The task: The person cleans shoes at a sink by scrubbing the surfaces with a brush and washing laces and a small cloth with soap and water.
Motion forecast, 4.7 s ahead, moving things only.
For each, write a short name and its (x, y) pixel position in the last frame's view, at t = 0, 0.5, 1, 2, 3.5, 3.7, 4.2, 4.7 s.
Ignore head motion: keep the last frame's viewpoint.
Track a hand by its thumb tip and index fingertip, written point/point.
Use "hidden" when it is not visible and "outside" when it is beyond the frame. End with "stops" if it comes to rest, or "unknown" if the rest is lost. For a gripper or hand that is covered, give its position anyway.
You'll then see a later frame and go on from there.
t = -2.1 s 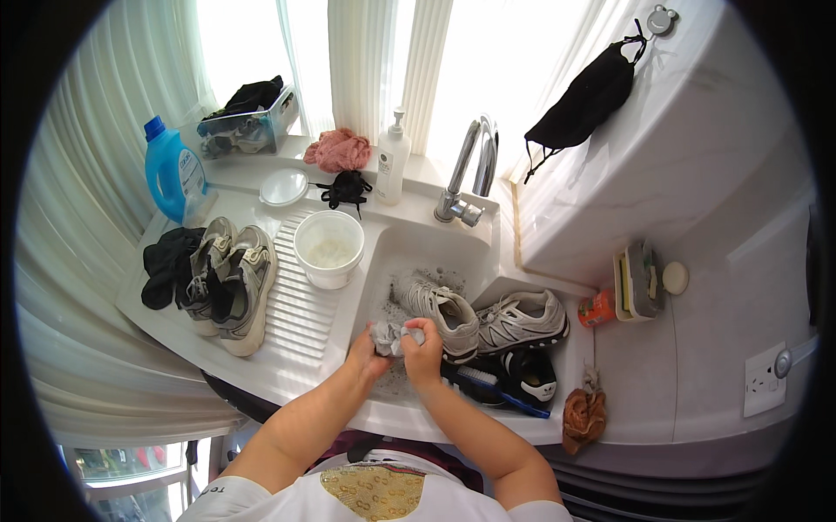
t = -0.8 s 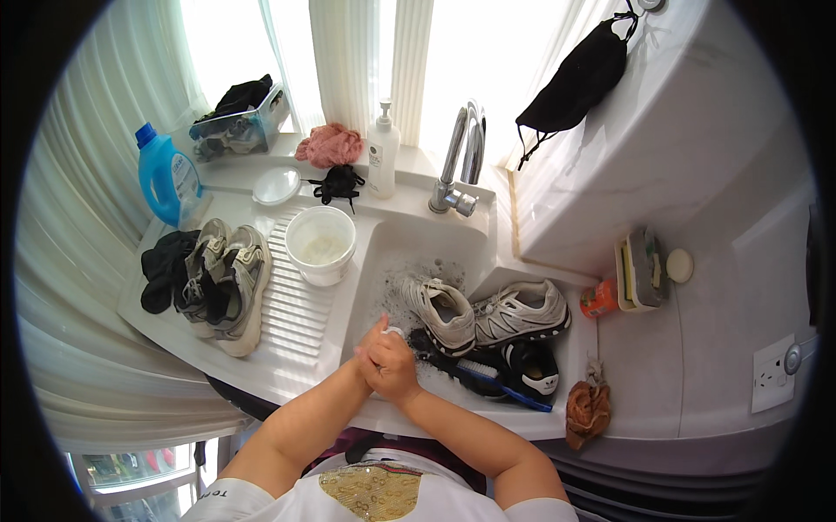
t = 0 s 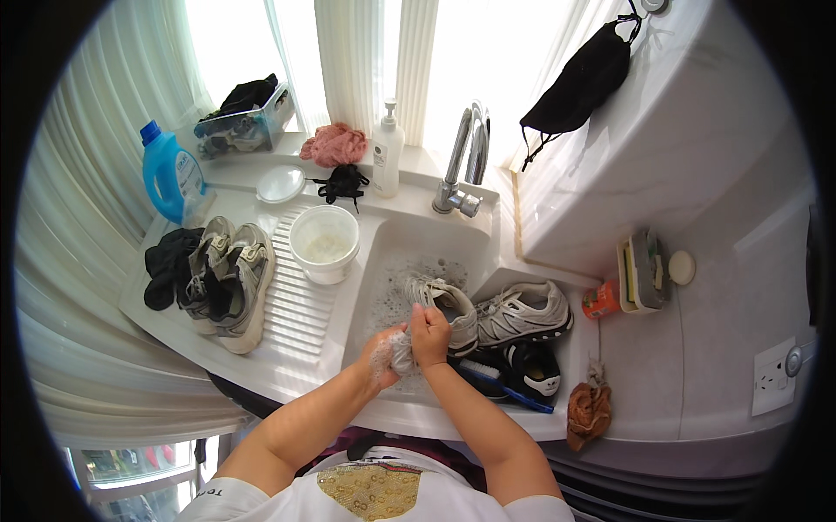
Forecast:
light gray cloth face mask: (400, 351) (408, 325) (398, 336) (379, 356) (412, 334) (422, 335) (414, 333) (399, 345)
left hand: (396, 320)/(409, 328) (358, 296)/(393, 309) (387, 313)/(414, 324) (396, 323)/(405, 329) (393, 320)/(397, 323) (412, 355)/(412, 337) (382, 324)/(382, 314) (392, 334)/(401, 320)
right hand: (407, 314)/(413, 327) (437, 310)/(431, 302) (394, 336)/(405, 336) (381, 343)/(394, 336) (432, 320)/(446, 334) (437, 326)/(458, 335) (440, 349)/(469, 353) (427, 363)/(447, 363)

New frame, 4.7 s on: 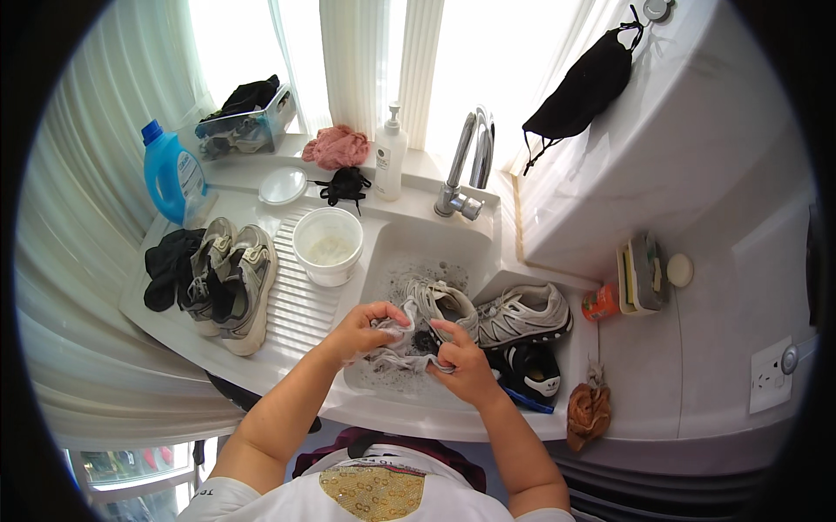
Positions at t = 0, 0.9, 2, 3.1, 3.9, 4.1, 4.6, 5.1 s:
light gray cloth face mask: (402, 347) (393, 328) (398, 345) (400, 322) (409, 324) (413, 340) (415, 327) (402, 350)
left hand: (396, 336)/(404, 322) (370, 305)/(357, 288) (384, 299)/(394, 310) (330, 259)/(333, 262) (386, 266)/(395, 258) (399, 320)/(415, 313) (397, 330)/(396, 317) (396, 310)/(400, 329)
right hand: (430, 365)/(451, 364) (406, 354)/(417, 347) (407, 328)/(405, 323) (423, 301)/(410, 298) (417, 321)/(419, 312) (416, 329)/(423, 319) (426, 330)/(436, 325) (412, 322)/(418, 338)

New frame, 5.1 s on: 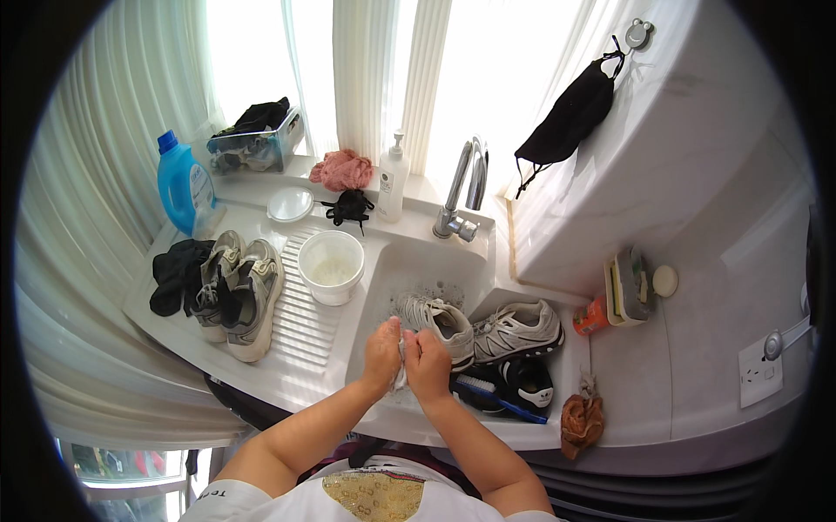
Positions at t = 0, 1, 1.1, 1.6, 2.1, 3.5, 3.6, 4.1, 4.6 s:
light gray cloth face mask: (401, 359) (421, 374) (410, 371) (423, 373) (413, 371) (393, 355) (406, 345) (397, 359) (420, 359)
left hand: (397, 321)/(399, 340) (414, 323)/(423, 342) (415, 319)/(424, 337) (421, 319)/(432, 338) (414, 320)/(424, 337) (392, 321)/(395, 347) (398, 324)/(400, 348) (417, 331)/(424, 345) (422, 319)/(433, 335)
right hand: (411, 332)/(416, 348) (419, 327)/(425, 343) (417, 332)/(424, 348) (420, 329)/(430, 347) (420, 326)/(429, 343) (391, 348)/(407, 362) (399, 337)/(412, 353) (410, 328)/(419, 342) (432, 313)/(434, 324)

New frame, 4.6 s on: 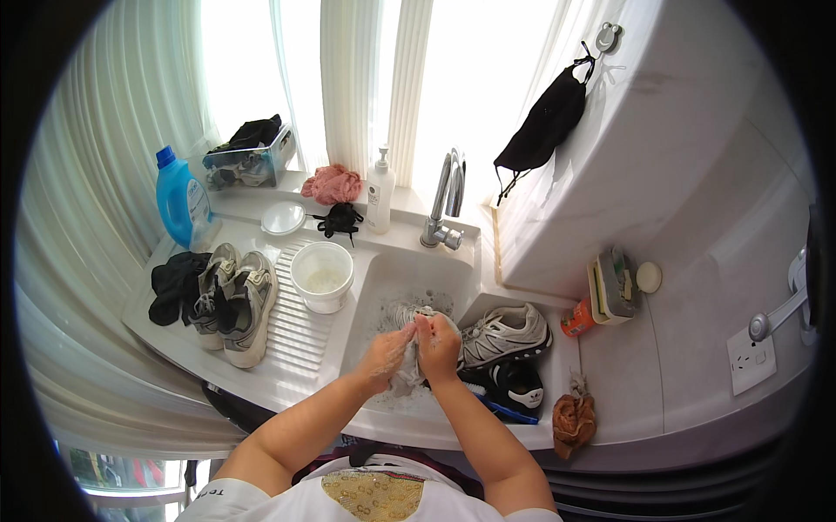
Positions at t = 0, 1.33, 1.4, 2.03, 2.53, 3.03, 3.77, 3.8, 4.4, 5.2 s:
light gray cloth face mask: (409, 363) (422, 336) (413, 340) (397, 353) (397, 350) (401, 357) (395, 324) (396, 324) (398, 345) (397, 338)
left hand: (409, 323)/(421, 339) (397, 313)/(405, 323) (402, 320)/(408, 330) (396, 336)/(411, 341) (388, 338)/(406, 341) (389, 334)/(408, 338) (354, 297)/(400, 303) (357, 298)/(403, 305) (394, 340)/(407, 339) (391, 340)/(392, 333)
right hand: (419, 318)/(422, 329) (432, 341)/(437, 342) (418, 346)/(426, 347) (390, 351)/(400, 354) (389, 354)/(394, 352) (402, 339)/(412, 349) (435, 340)/(429, 348) (435, 338)/(424, 347) (411, 356)/(413, 329) (407, 345)/(409, 328)

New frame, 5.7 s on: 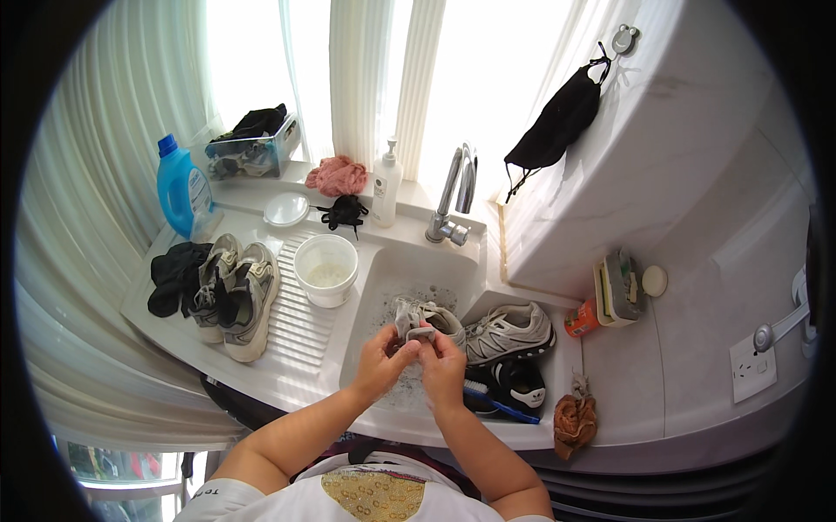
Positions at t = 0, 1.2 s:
left hand: (404, 337)/(411, 340) (401, 315)/(405, 311)

